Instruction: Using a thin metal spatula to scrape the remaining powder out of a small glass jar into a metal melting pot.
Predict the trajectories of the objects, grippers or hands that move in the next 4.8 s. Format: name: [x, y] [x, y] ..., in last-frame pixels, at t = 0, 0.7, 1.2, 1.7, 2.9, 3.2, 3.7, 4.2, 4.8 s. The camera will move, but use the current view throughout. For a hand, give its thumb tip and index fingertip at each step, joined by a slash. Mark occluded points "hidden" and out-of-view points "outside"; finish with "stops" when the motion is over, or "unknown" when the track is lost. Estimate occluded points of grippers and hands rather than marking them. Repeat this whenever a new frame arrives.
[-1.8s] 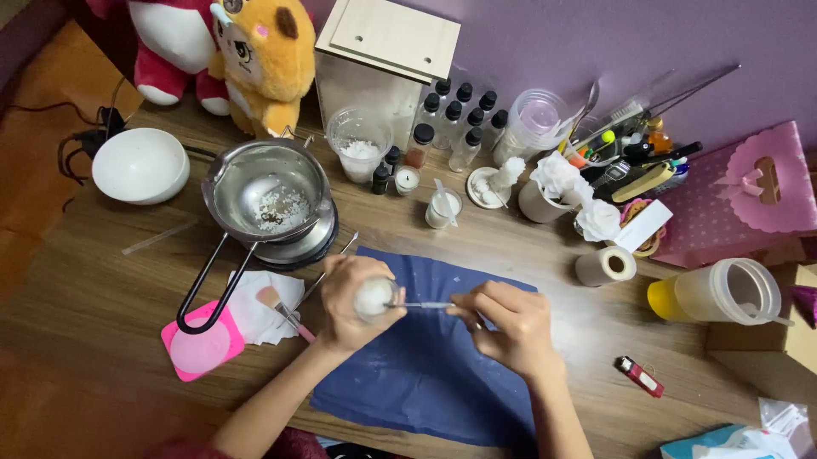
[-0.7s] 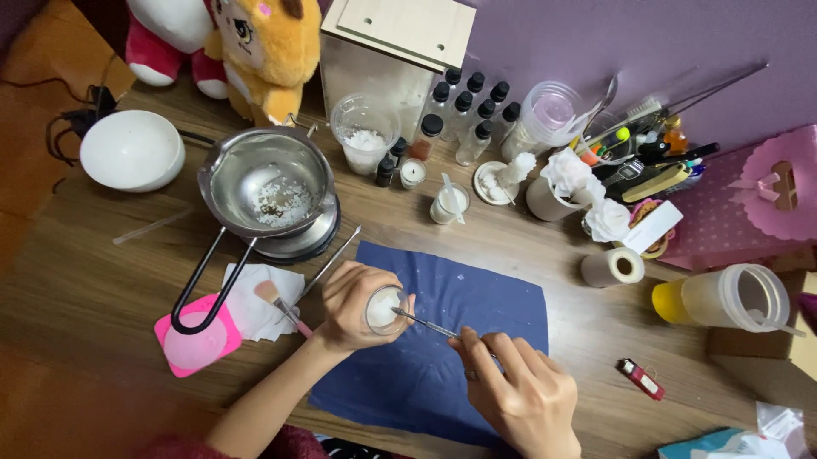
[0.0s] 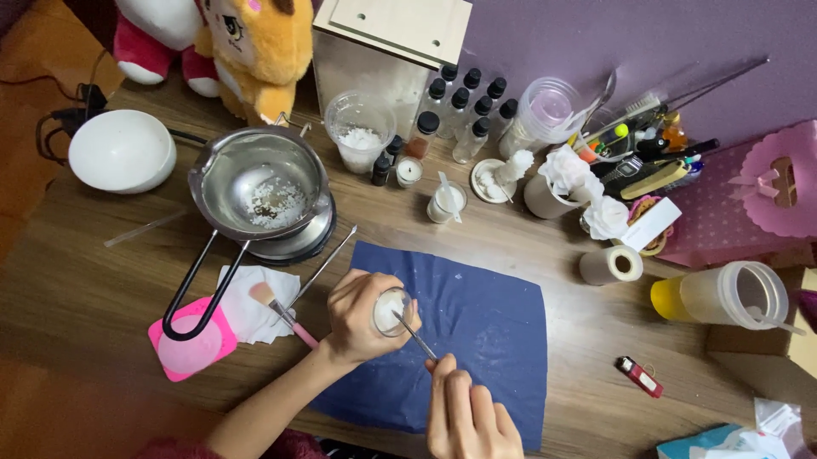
small glass jar with white powder: [392, 312] [398, 305] [396, 297] [396, 302] [382, 290] [368, 277] [365, 288] [319, 338] [286, 274]
thin metal spatula: [428, 351] [428, 340] [426, 326] [432, 315] [417, 299] [413, 291] [449, 289] [369, 240] [327, 204]
left hand: [416, 299]/[400, 291] [413, 297]/[407, 288] [415, 292]/[405, 281] [430, 298]/[408, 274] [406, 276]/[393, 270] [395, 275]/[380, 262] [400, 288]/[384, 271] [356, 315]/[322, 288] [320, 270]/[266, 192]
right hand: [433, 356]/[454, 361] [436, 344]/[442, 371] [433, 330]/[444, 333] [444, 326]/[458, 332] [427, 303]/[419, 304] [421, 294]/[414, 300] [458, 295]/[449, 291] [389, 250]/[377, 240] [346, 213]/[339, 204]

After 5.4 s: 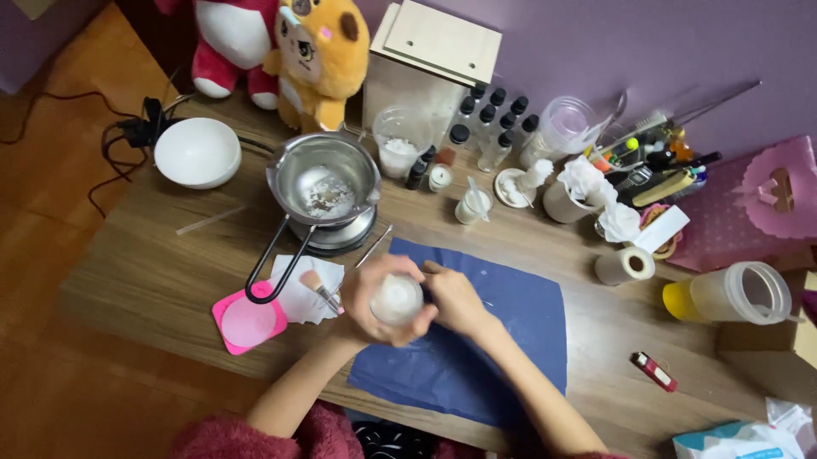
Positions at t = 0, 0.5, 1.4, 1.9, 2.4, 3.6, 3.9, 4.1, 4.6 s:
small glass jar with white powder: [397, 300] [403, 316] [390, 301] [377, 281] [387, 292] [482, 293] [477, 275] [478, 273] [484, 284]
thin metal spatula: hidden hidden [386, 201] [413, 268] [389, 176] [541, 293] [520, 291] stops
left hand: [437, 309]/[421, 270] [436, 344]/[419, 292] [410, 320]/[415, 282] [350, 286]/[396, 247] [376, 310]/[401, 262] [468, 277]/[503, 268] [467, 266]/[490, 254] [465, 261]/[487, 253] [482, 267]/[498, 267]
right hand: [416, 302]/[421, 296] [415, 297]/[420, 290] [403, 210]/[403, 199] [414, 279]/[415, 270] [366, 184]/[369, 176] [534, 302]/[530, 281] [535, 296]/[527, 287] [531, 292]/[529, 292] [532, 291]/[522, 290]

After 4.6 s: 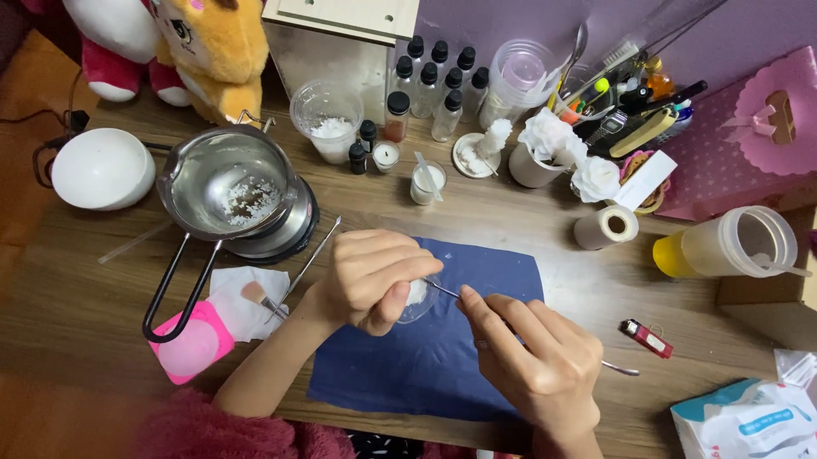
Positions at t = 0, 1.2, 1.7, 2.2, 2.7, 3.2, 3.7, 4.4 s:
small glass jar with white powder: [414, 297] [415, 274] [412, 260] [403, 265] [405, 265] [408, 269] [414, 271] [409, 267]
thin metal spatula: [456, 295] [443, 275] [448, 274] [442, 288] [445, 293] [438, 301] [435, 298] [437, 289]
left hand: [401, 281]/[436, 269] [397, 269]/[426, 246] [399, 255]/[418, 236] [379, 283]/[421, 232] [397, 264]/[416, 244] [399, 262]/[420, 251] [408, 255]/[424, 257] [395, 240]/[426, 252]
right hand: [477, 294]/[465, 294] [451, 276]/[450, 274] [459, 280]/[460, 276] [455, 295]/[454, 286] [448, 302]/[458, 286] [440, 309]/[453, 301] [440, 307]/[453, 302] [442, 296]/[451, 290]

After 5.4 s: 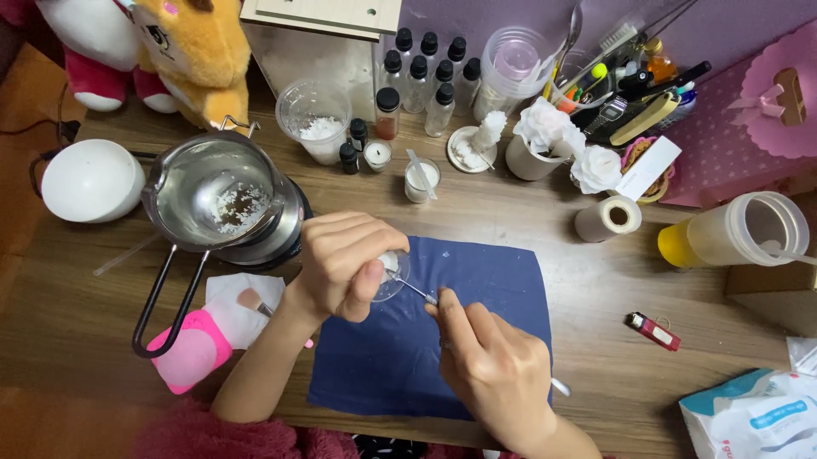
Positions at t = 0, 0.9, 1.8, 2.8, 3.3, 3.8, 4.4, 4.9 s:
small glass jar with white powder: [388, 273] [386, 265] [398, 274] [402, 277] [397, 275] [400, 274] [405, 279] [406, 278]
left hand: [379, 259]/[400, 255] [377, 249]/[399, 249] [385, 262]/[411, 255] [395, 260]/[415, 261] [389, 261]/[409, 259] [397, 253]/[417, 258] [399, 262]/[417, 266] [401, 257]/[420, 265]
right hand: [434, 306]/[443, 294] [432, 309]/[442, 300] [424, 319]/[441, 303] [438, 303]/[449, 295] [441, 313]/[451, 301] [439, 308]/[451, 300] [429, 318]/[448, 308] [426, 314]/[447, 303]

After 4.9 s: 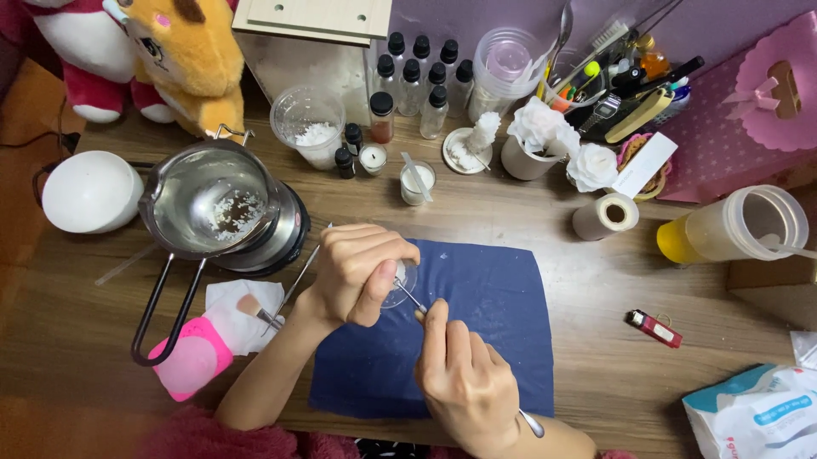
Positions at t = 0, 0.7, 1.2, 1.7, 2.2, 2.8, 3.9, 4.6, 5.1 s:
small glass jar with white powder: [400, 280] [392, 266] [394, 269] [390, 269] [391, 269] [387, 263] [394, 285] [367, 297] [367, 299]
thin metal spatula: [421, 307] [421, 288] [424, 287] [426, 300] [418, 302] [427, 305] [428, 315] [414, 324] [409, 325]
left hand: [393, 260]/[414, 268] [372, 240]/[411, 249] [385, 248]/[407, 254] [380, 258]/[401, 252] [380, 258]/[401, 252] [374, 250]/[399, 245] [382, 282]/[404, 269] [375, 382]/[387, 269] [375, 382]/[389, 272]
right hand: [421, 316]/[443, 305] [421, 294]/[437, 281] [431, 295]/[436, 277] [427, 308]/[439, 290] [417, 308]/[437, 293] [426, 313]/[441, 297] [427, 321]/[440, 306] [423, 348]/[416, 316] [421, 345]/[411, 318]

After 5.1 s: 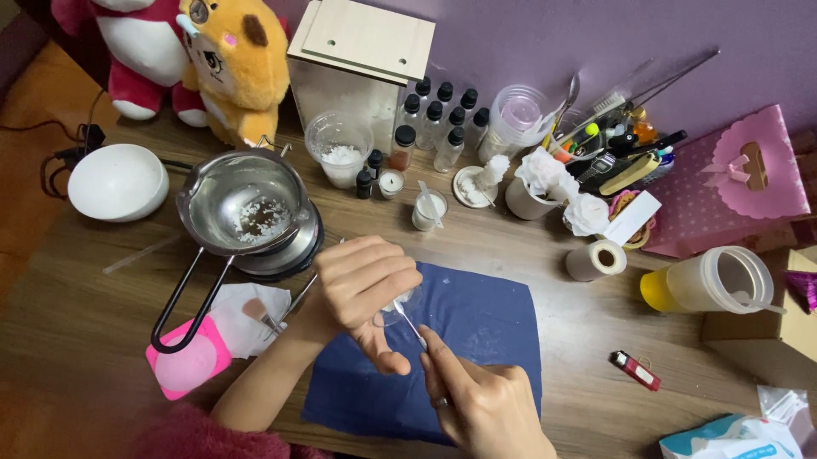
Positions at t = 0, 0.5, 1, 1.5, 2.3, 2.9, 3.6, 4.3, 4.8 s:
small glass jar with white powder: [397, 303] [398, 303] [397, 304] [387, 298] [383, 293] [379, 297] [369, 310] [378, 292] [377, 290]
thin metal spatula: [420, 338] [420, 339] [418, 337] [408, 321] [423, 318] [408, 332] [401, 336] [408, 318] [414, 310]
left hand: [404, 377]/[414, 283] [430, 357]/[413, 282] [415, 383]/[414, 282] [380, 368]/[403, 277] [387, 325]/[398, 280] [397, 330]/[395, 289] [390, 298]/[384, 307] [374, 299]/[402, 284] [339, 324]/[395, 271]
right hand: [429, 358]/[423, 331] [431, 362]/[427, 330] [427, 361]/[421, 328] [414, 342]/[408, 316] [430, 341]/[426, 313] [418, 355]/[413, 326] [407, 360]/[402, 334] [409, 340]/[400, 317] [415, 323]/[396, 326]

